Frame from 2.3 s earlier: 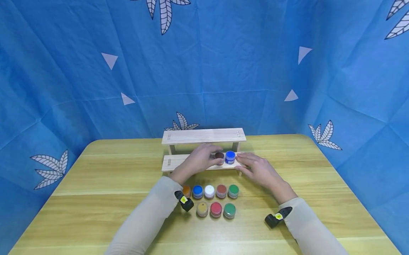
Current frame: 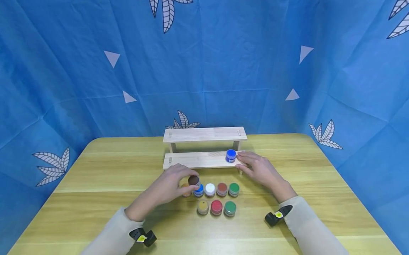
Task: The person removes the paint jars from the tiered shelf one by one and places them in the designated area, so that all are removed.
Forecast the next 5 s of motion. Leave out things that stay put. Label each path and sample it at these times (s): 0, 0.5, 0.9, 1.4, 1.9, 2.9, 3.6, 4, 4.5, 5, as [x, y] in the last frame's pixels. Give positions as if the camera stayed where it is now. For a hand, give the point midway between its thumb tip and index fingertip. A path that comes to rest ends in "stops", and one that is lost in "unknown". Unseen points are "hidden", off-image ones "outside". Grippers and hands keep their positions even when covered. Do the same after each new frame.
dark brown paint jar: [194, 181] [188, 194] [186, 202] [189, 207] stops
royal blue paint jar: [231, 155] [231, 155] [231, 155] [231, 155] [231, 155] [231, 155] [231, 155] [232, 155] [226, 158] [213, 165]
left hand: [200, 182] [193, 193] [192, 202] [195, 207] [198, 200] [220, 161] [233, 152] [237, 154] [231, 156] [219, 162]

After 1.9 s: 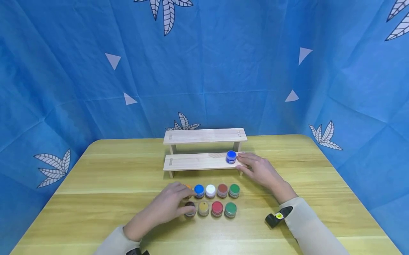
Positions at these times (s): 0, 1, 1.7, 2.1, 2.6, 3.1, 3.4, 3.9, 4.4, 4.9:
royal blue paint jar: [231, 157] [231, 157] [231, 157] [232, 157] [226, 160] [214, 166] [206, 173] [190, 183] [179, 195] [175, 207]
left hand: [198, 201] [221, 162] [233, 154] [238, 155] [232, 157] [220, 164] [212, 171] [197, 181] [186, 192] [181, 205]

